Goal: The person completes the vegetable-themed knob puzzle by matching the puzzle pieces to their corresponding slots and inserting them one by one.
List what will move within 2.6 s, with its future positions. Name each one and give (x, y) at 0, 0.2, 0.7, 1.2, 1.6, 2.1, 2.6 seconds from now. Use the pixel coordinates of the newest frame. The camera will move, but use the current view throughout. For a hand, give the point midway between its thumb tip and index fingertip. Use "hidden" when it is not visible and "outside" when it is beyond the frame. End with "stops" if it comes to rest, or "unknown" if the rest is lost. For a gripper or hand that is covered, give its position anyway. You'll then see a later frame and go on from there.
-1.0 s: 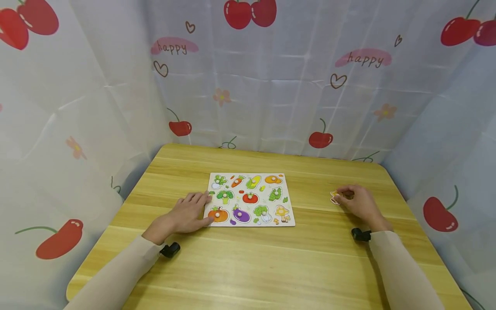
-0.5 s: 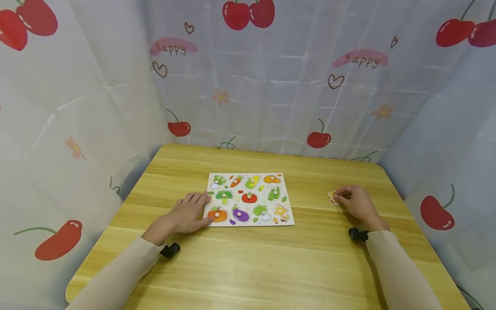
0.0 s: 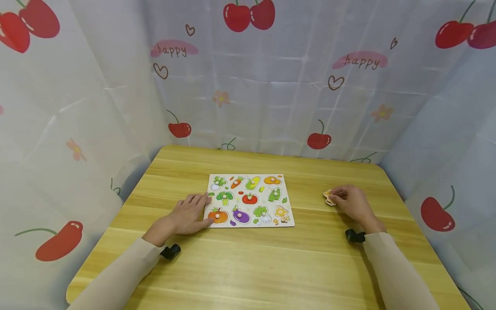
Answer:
yellow-orange mushroom puzzle piece: (329, 197) (326, 197) (320, 196) (311, 196) (303, 198) (291, 205) (283, 212)
right hand: (332, 196) (329, 196) (323, 195) (314, 196) (306, 198) (293, 205) (284, 212)

